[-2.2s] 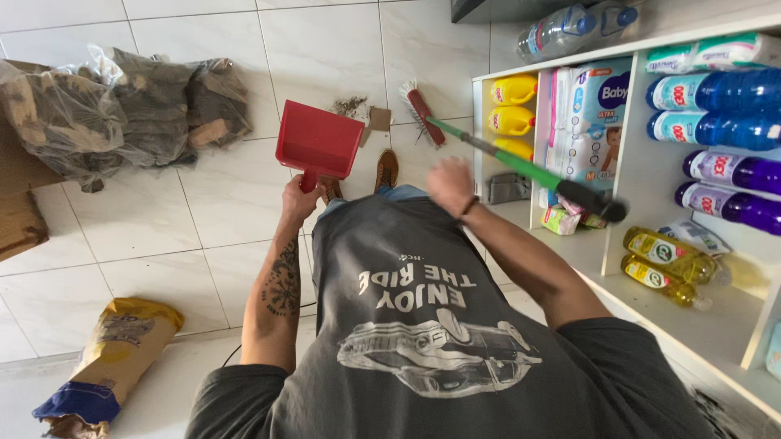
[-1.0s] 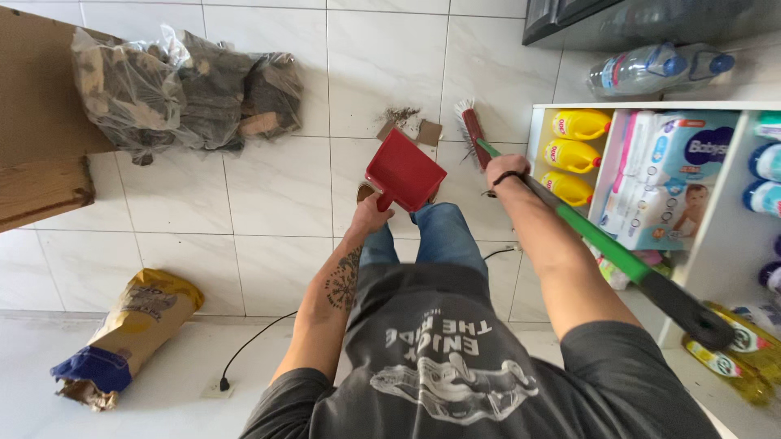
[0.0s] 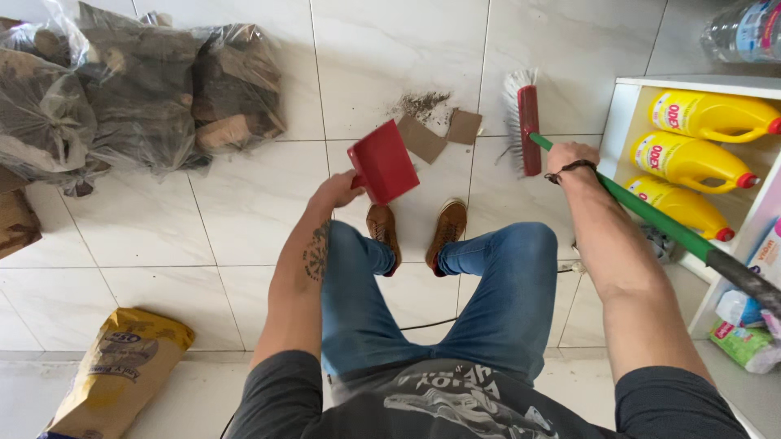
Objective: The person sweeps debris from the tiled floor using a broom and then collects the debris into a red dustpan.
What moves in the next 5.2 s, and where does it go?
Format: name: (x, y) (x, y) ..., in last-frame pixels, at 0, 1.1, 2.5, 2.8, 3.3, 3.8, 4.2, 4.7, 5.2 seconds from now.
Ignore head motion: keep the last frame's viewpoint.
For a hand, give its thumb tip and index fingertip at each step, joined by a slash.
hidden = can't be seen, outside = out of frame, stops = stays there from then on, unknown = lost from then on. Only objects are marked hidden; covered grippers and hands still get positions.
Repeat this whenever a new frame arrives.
red dustpan: (383, 163) (366, 160) (390, 167) (409, 161) (402, 157) (412, 163) (422, 154) (413, 157) (391, 169)
green-handled broom with red head: (610, 188) (566, 169) (563, 135) (561, 136) (568, 131) (557, 123) (547, 131) (551, 134) (560, 125)
larger rectangular cardboard scrap: (421, 139) (421, 139) (431, 164) (443, 169) (446, 165) (439, 166) (433, 171) (413, 163) (390, 173)
smaller square cardboard scrap: (463, 127) (463, 127) (460, 146) (457, 151) (454, 143) (447, 149) (435, 151) (414, 152) (391, 162)
left hand: (367, 190)/(359, 176) (355, 187)/(347, 181) (378, 191)/(373, 180) (400, 186)/(395, 177) (395, 185)/(383, 171) (405, 188)/(393, 175) (415, 180)/(405, 170) (407, 183)/(399, 179) (385, 194)/(382, 193)
right hand: (553, 153)/(560, 161) (515, 137)/(518, 143) (508, 122)/(507, 123) (497, 123)/(497, 124) (501, 117)/(503, 121) (488, 114)/(490, 118) (472, 120)/(474, 125) (478, 126)/(481, 131) (496, 82)/(497, 80)

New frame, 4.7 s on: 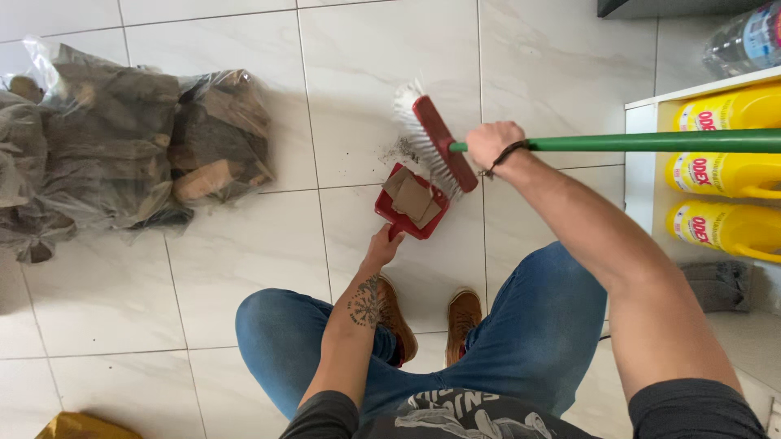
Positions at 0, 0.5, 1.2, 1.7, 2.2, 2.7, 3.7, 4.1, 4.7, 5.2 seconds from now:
red dustpan: (411, 202) (388, 217) (392, 219) (392, 227) (389, 230) (385, 231) (371, 241) (320, 245) (288, 231) (313, 207)
green-handled broom with red head: (567, 144) (573, 144) (536, 173) (474, 200) (474, 208) (422, 191) (451, 194) (473, 182) (501, 171) (512, 150)
larger rectangular cardboard scrap: (410, 199) (384, 212) (390, 214) (391, 223) (390, 226) (384, 226) (368, 234) (317, 237) (284, 224) (310, 198)
smaller square cardboard scrap: (412, 199) (388, 211) (392, 214) (392, 221) (390, 225) (384, 226) (368, 233) (317, 237) (285, 224) (310, 197)
left hand: (407, 231)/(398, 230) (383, 245)/(379, 247) (387, 248)/(384, 250) (388, 259)/(384, 260) (389, 261)/(382, 259) (386, 263)/(381, 264) (383, 271)/(376, 268) (342, 273)/(341, 273) (316, 261)/(318, 262) (337, 241)/(337, 242)
right hand: (481, 146)/(485, 154) (493, 108)/(494, 107) (475, 117)/(467, 100) (423, 148)/(418, 123) (427, 172)/(418, 153) (362, 160)/(347, 146) (387, 181)/(369, 172) (410, 171)/(387, 163) (434, 191)/(417, 195) (421, 141)/(403, 137)

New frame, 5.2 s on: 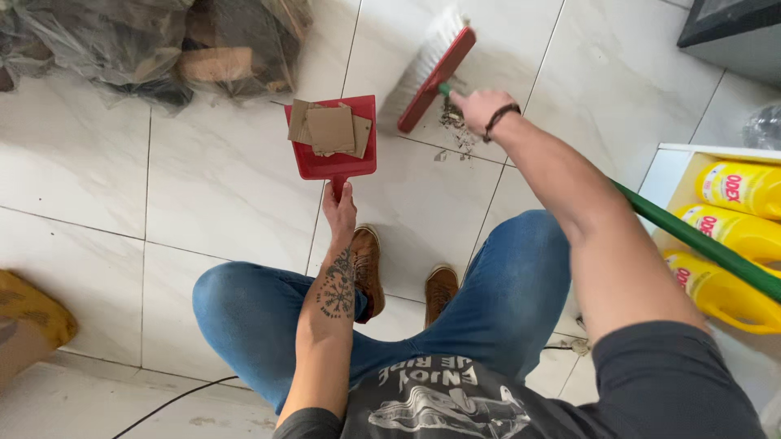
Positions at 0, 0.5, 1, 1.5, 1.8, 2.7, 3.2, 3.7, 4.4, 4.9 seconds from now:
red dustpan: (333, 139) (357, 143) (405, 183) (416, 181) (429, 177) (436, 157) (432, 157) (432, 155) (429, 148) (430, 137)
green-handled broom with red head: (555, 152) (548, 203) (548, 177) (545, 216) (547, 225) (546, 224) (520, 217) (535, 217) (520, 217) (517, 208)
larger rectangular cardboard scrap: (328, 129) (353, 133) (406, 175) (421, 171) (435, 171) (435, 157) (432, 155) (431, 152) (428, 149) (427, 136)
smaller square cardboard scrap: (331, 128) (357, 133) (408, 177) (422, 170) (437, 167) (436, 163) (435, 163) (433, 159) (429, 154) (432, 141)
small pile of dirt and debris: (456, 122) (461, 142) (465, 118) (467, 142) (465, 147) (461, 138) hidden hidden hidden hidden
left hand: (346, 183)/(345, 184) (362, 185)/(361, 188) (392, 217)/(385, 214) (401, 208)/(392, 201) (413, 199)/(407, 194) (424, 183)/(412, 173) (420, 182)/(406, 171) (419, 180)/(406, 170) (416, 172)/(402, 162) (417, 162)/(403, 151)
right hand: (470, 111)/(451, 100) (486, 153)/(477, 139) (509, 127)/(503, 111) (498, 161)/(491, 147) (499, 170)/(490, 156) (507, 167)/(500, 149) (479, 155)/(472, 138) (491, 155)/(482, 137) (476, 159)/(467, 141) (483, 142)/(479, 124)

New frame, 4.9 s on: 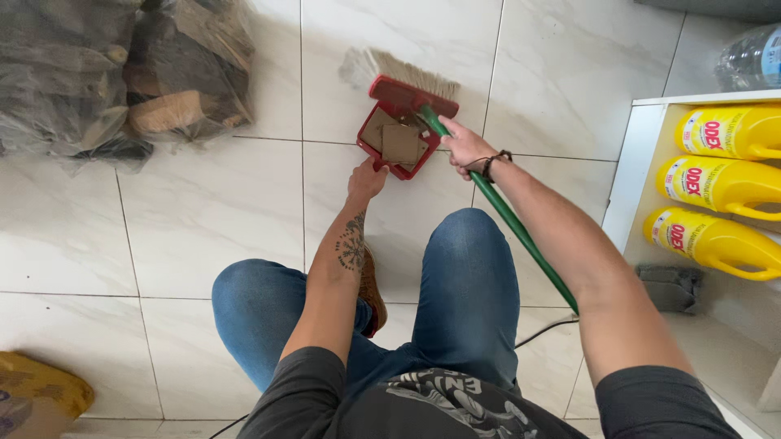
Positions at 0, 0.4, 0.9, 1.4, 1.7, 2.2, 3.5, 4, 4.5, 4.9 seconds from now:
red dustpan: (398, 139) (397, 136) (397, 134) (396, 135) (396, 134) (392, 135) (349, 141) (366, 158) (314, 154) (329, 152)
green-handled broom with red head: (493, 198) (498, 200) (508, 209) (507, 220) (523, 211) (482, 196) (523, 203) (509, 194) (471, 177) (501, 215)
larger rectangular cardboard scrap: (394, 139) (394, 138) (392, 138) (391, 138) (391, 137) (387, 138) (346, 145) (362, 160) (308, 157) (323, 156)
smaller square cardboard scrap: (400, 143) (397, 142) (399, 139) (390, 139) (391, 136) (386, 136) (344, 146) (360, 163) (308, 158) (322, 158)
small pile of dirt and debris: hidden hidden (423, 116) (422, 114) (421, 113) hidden (411, 136) stops
left hand: (389, 167)/(374, 158) (389, 165)/(374, 156) (386, 165)/(372, 155) (383, 166)/(369, 155) (382, 166)/(368, 155) (377, 166)/(366, 157) (332, 178)/(327, 173) (349, 192)/(344, 191) (284, 192)/(281, 190) (302, 189)/(299, 185)
right hand: (446, 139)/(440, 121) (453, 144)/(447, 126) (475, 147)/(476, 127) (464, 161)/(458, 142) (478, 143)/(473, 123) (433, 131)/(431, 113) (482, 137)/(477, 113) (460, 136)/(451, 112) (422, 122)/(413, 80) (456, 177)/(450, 156)

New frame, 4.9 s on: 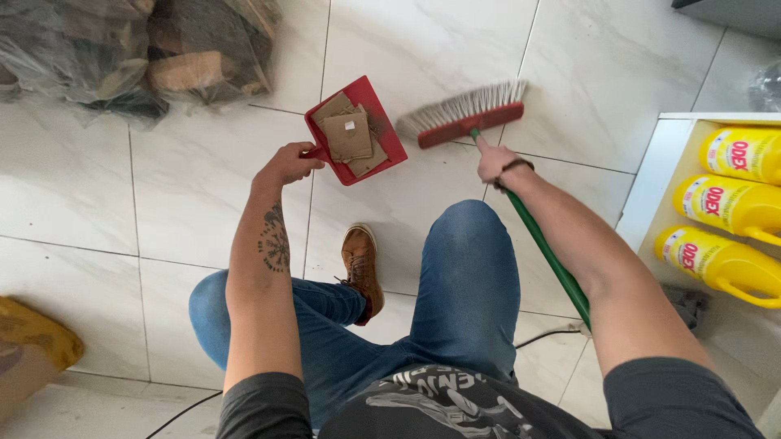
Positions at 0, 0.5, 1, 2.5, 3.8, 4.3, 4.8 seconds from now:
red dustpan: (355, 132) (372, 155) (399, 181) (444, 162) (446, 155) stops
green-handled broom with red head: (522, 212) (549, 210) (562, 211) (525, 184) (550, 160) (535, 188) (536, 161)
larger rectangular cardboard scrap: (349, 135) (365, 158) (394, 185) (442, 166) stops
smaller square cardboard scrap: (348, 137) (366, 159) (393, 186) (442, 166) stops
left hand: (325, 165)/(321, 162) (350, 185)/(346, 179) (384, 214)/(378, 211) (449, 195)/(437, 196) (451, 187)/(436, 187) stops
right hand: (481, 170)/(477, 148) (513, 152)/(513, 131) (533, 150)/(536, 131) (462, 133)/(455, 120) (486, 116)/(475, 101) (473, 153)/(461, 138) (474, 125)/(462, 110)

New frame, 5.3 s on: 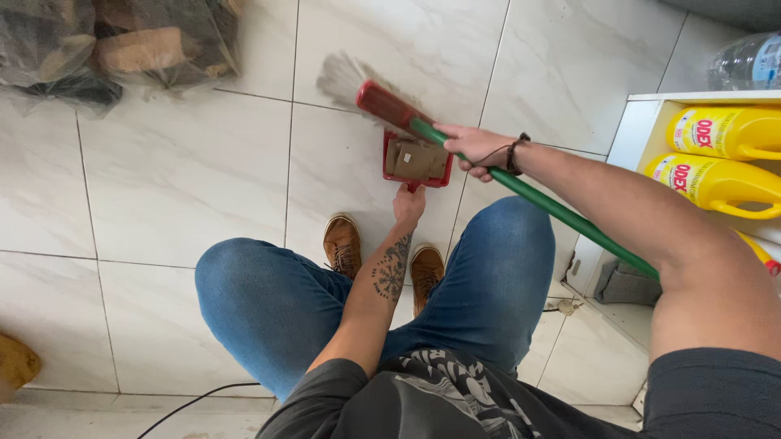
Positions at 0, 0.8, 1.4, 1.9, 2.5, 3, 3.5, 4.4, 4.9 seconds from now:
red dustpan: (417, 154) (418, 155) (413, 167) (383, 166) (384, 157) (380, 155) (377, 155) (248, 135) outside
green-handled broom with red head: (512, 183) (509, 201) (501, 184) (461, 181) (478, 220) (496, 211) (503, 161) (677, 200) (618, 136)
larger rectangular cardboard scrap: (416, 160) (417, 161) (411, 175) (381, 172) (383, 164) (378, 161) (375, 163) (244, 156) outside
smaller square cardboard scrap: (414, 162) (418, 163) (411, 176) (384, 173) (383, 166) (379, 163) (376, 165) (250, 161) outside
small pile of dirt and debris: hidden hidden (409, 145) (380, 145) hidden hidden (379, 138) (240, 92) outside
left hand: (425, 186)/(410, 185) (424, 187)/(411, 186) (415, 202)/(407, 205) (389, 199)/(383, 201) (391, 189)/(383, 190) (384, 189)/(380, 190) (381, 192)/(375, 193) (265, 229)/(259, 221) outside
right hand: (448, 143)/(437, 128) (449, 156)/(438, 139) (444, 131)/(432, 111) (400, 134)/(390, 117) (414, 175)/(398, 159) (433, 165)/(418, 145) (437, 106)/(426, 83) (581, 45)/outside outside

